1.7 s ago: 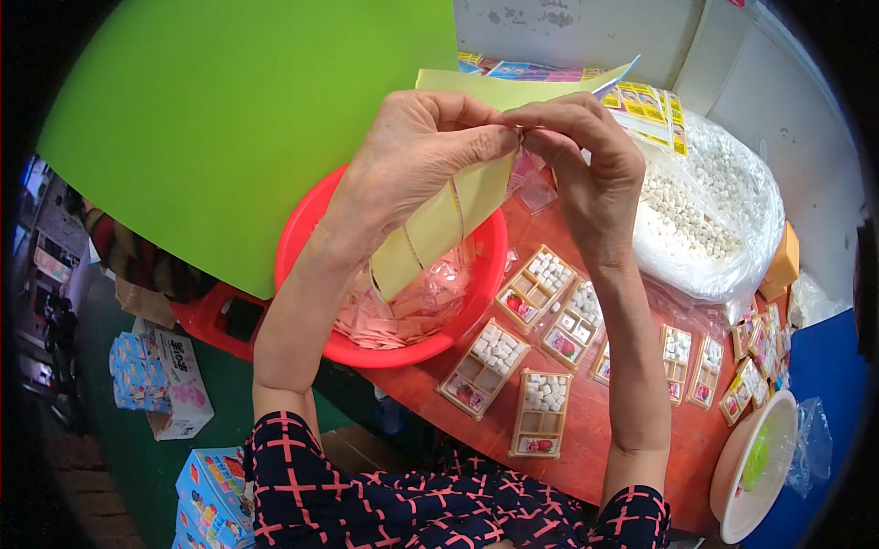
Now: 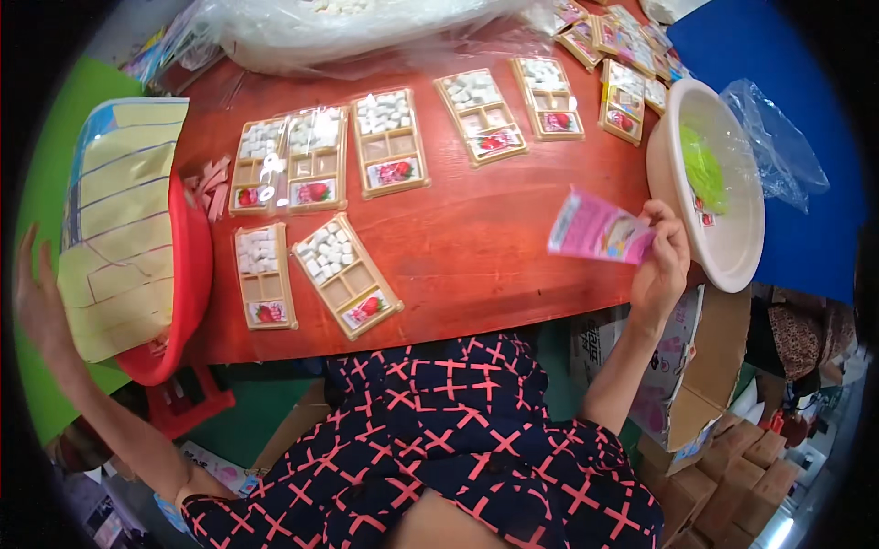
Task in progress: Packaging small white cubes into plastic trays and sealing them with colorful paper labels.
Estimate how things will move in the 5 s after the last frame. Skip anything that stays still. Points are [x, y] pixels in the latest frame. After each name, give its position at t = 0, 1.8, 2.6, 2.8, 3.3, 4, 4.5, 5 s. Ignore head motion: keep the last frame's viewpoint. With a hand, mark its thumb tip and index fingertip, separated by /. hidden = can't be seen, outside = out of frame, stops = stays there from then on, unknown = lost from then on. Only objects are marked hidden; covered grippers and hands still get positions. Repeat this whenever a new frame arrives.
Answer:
pink paper label: [602, 231] [565, 321] [567, 297] [565, 272] [564, 250] [578, 312] [578, 293] [573, 299]
plastic tray of white cubes: [548, 97] [548, 97] [548, 97] [548, 97] [573, 241] [603, 299] [600, 269] [584, 264]
right hand: [658, 233]/[655, 234] [637, 315]/[638, 320] [613, 295]/[624, 299] [603, 272]/[625, 280] [590, 240]/[620, 252] [596, 312]/[615, 332] [602, 280]/[632, 289] [602, 282]/[618, 247]

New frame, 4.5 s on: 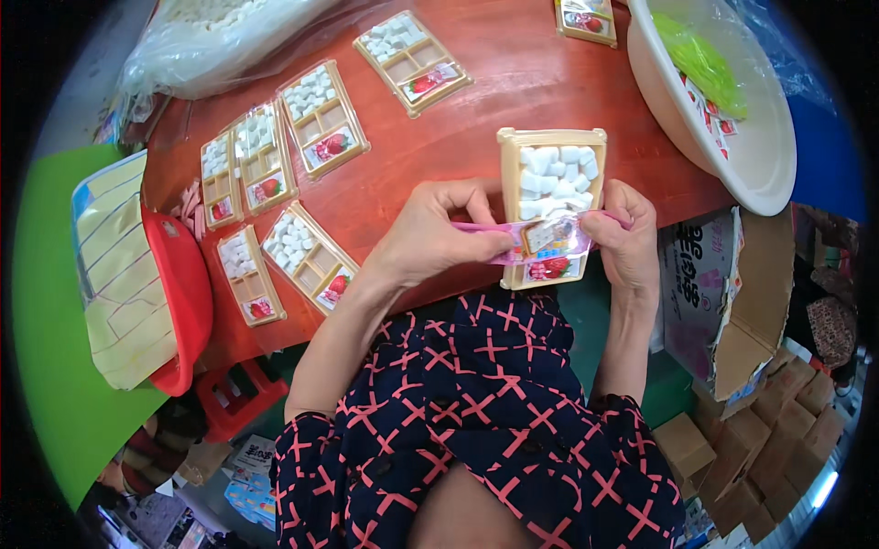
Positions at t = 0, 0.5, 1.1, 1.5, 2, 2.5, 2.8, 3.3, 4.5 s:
yellow backing sheet of labels: [121, 272] [121, 272] [121, 272] [121, 272] [121, 272] [121, 272] [121, 272] [121, 272] [60, 264]
pink paper label: [547, 239] [528, 249] [535, 271] [539, 286] [536, 276] [464, 196] [427, 158] hidden hidden
plastic tray of white cubes: [551, 209] [521, 205] [546, 195] [581, 242] [580, 247] [521, 187] [382, 143] outside [118, 48]
left hand: [511, 242]/[491, 237] [470, 256]/[448, 260] [501, 264]/[487, 262] [519, 272]/[526, 228] [538, 259]/[526, 241] [497, 214]/[489, 177] [416, 148]/[398, 114] [166, 286]/[150, 271] [34, 342]/[33, 342]
right hand: [579, 220]/[625, 225] [560, 224]/[586, 176] [557, 197]/[551, 166] [606, 193]/[575, 207] [571, 203]/[555, 208] [525, 174]/[515, 153] [464, 165]/[472, 122] outside unknown

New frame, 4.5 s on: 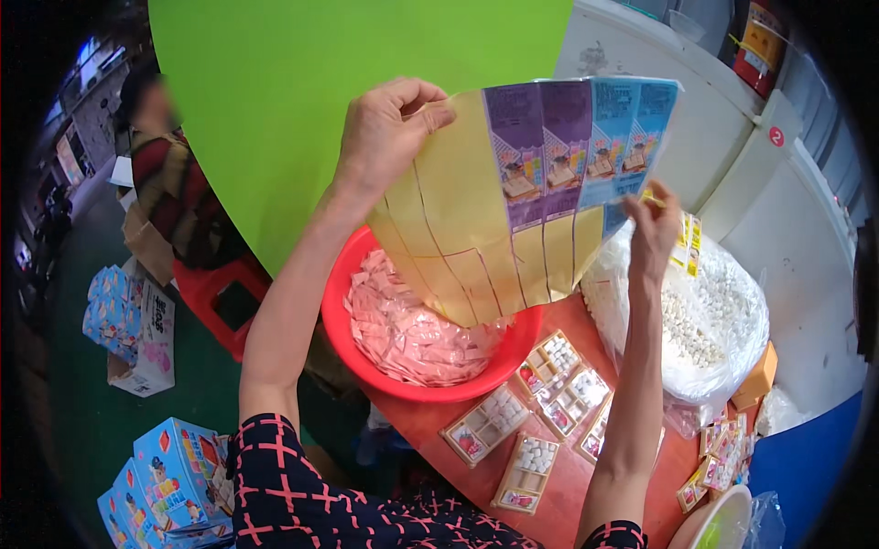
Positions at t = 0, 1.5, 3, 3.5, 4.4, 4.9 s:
yellow backing sheet of labels: [508, 192] [488, 244] [500, 258] [500, 259] [504, 260] [514, 251]
purple paper label: [518, 154] [562, 184] [575, 218] [572, 219] [559, 242] [561, 230]
left hand: [454, 118]/[443, 107] [547, 178]/[537, 182] [555, 213]/[552, 214] [555, 214]/[547, 215] [560, 212]/[557, 221] [562, 203]/[558, 210]
right hand: [641, 193]/[652, 180] [559, 175]/[583, 132] [569, 219]/[591, 177] [567, 219]/[577, 197] [578, 229]/[579, 224] [592, 224]/[612, 201]

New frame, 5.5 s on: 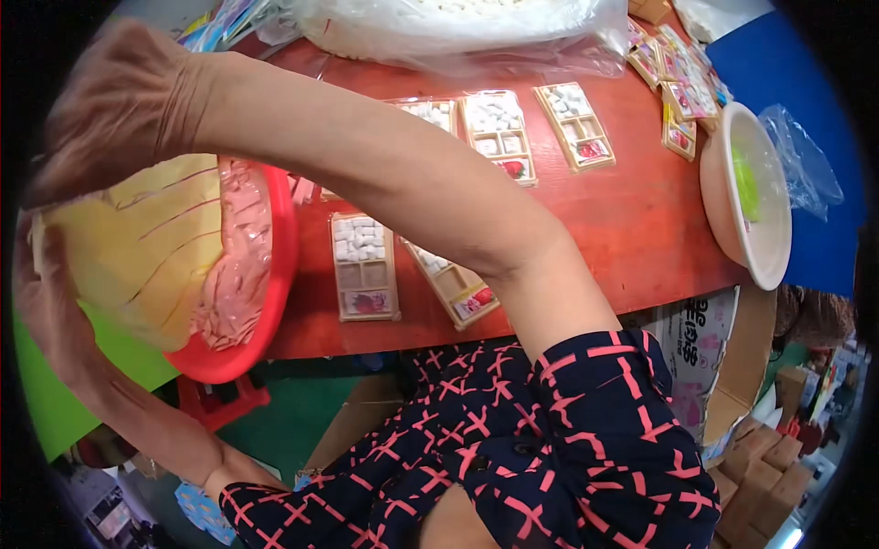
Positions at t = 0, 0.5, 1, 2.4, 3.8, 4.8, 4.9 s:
yellow backing sheet of labels: [137, 240] [124, 177] [165, 179] stops
purple paper label: [521, 55] [667, 107] [686, 237] hidden [659, 293] [620, 232] [620, 244]
plastic tray of white cubes: [574, 125] [574, 125] [574, 125] [589, 167] [651, 232] [616, 226] [618, 235]
left hand: [45, 241]/[49, 220] [67, 281]/[63, 297] [205, 51]/[195, 43] [595, 140]/[570, 102] [656, 270]/[636, 247] [597, 224]/[578, 191] [598, 235]/[580, 203]
right hand: [97, 140]/[77, 149] [736, 158]/[727, 133] [749, 256]/[727, 222] unknown

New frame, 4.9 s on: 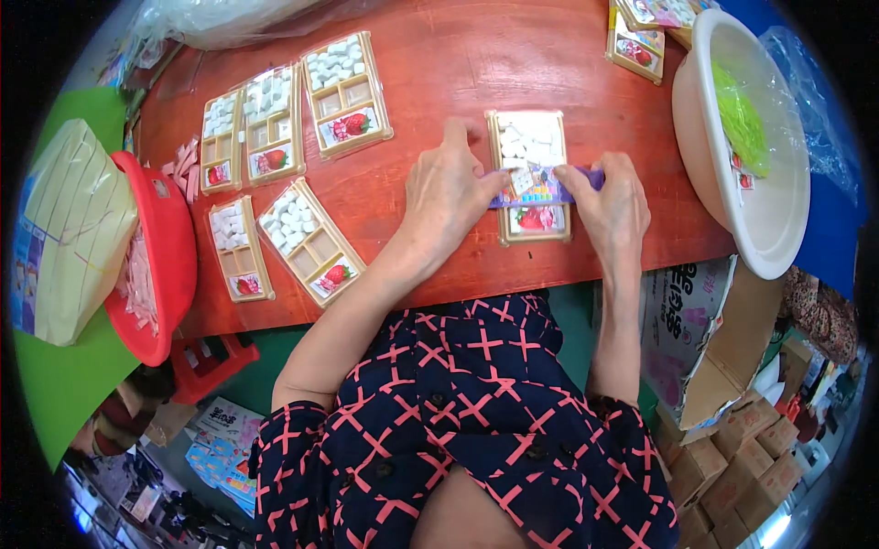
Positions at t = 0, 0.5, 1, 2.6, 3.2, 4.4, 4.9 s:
yellow backing sheet of labels: [71, 231] [71, 231] [71, 231] [71, 231] [71, 231] [71, 231] [51, 253]
purple paper label: [536, 187] [565, 274] [568, 279] [525, 276] [495, 272] hidden outside
plastic tray of white cubes: [530, 176] [565, 256] [574, 259] [565, 297] [556, 274] outside outside
left hand: [500, 176]/[471, 138] [538, 248]/[529, 205] [539, 246]/[529, 216] [490, 289]/[503, 283] [508, 274]/[510, 243] [74, 293]/[60, 291] [45, 311]/[44, 326]
right hand: [562, 170]/[599, 181] [586, 266]/[592, 283] [600, 263]/[617, 284] [592, 291]/[579, 274] [565, 245]/[553, 244] [544, 6]/outside [300, 15]/[289, 11]

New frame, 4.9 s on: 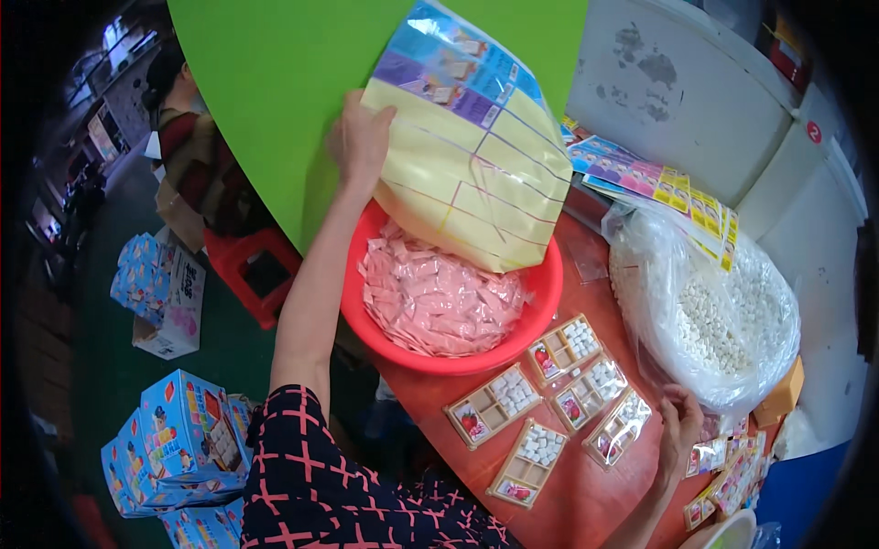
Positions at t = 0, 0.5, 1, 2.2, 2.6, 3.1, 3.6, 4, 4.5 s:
yellow backing sheet of labels: [467, 144] [566, 190] [599, 241] [578, 264] [574, 269] [572, 268] [573, 267] [570, 269] [565, 276]
left hand: [389, 108]/[365, 98] [589, 145]/[589, 137] [633, 221]/[643, 216] [641, 256]/[634, 254] [629, 257]/[631, 254] [629, 254]/[631, 253] [627, 251]/[628, 255] [625, 256]/[624, 261] [625, 260]/[617, 264]
right hand: [667, 402]/[668, 391] [668, 164]/[666, 118] [663, 228]/[662, 222] [645, 255]/[647, 241] [646, 259]/[652, 240] [650, 261]/[656, 244] [647, 263]/[656, 246] [641, 266]/[649, 248] [634, 271]/[647, 248]

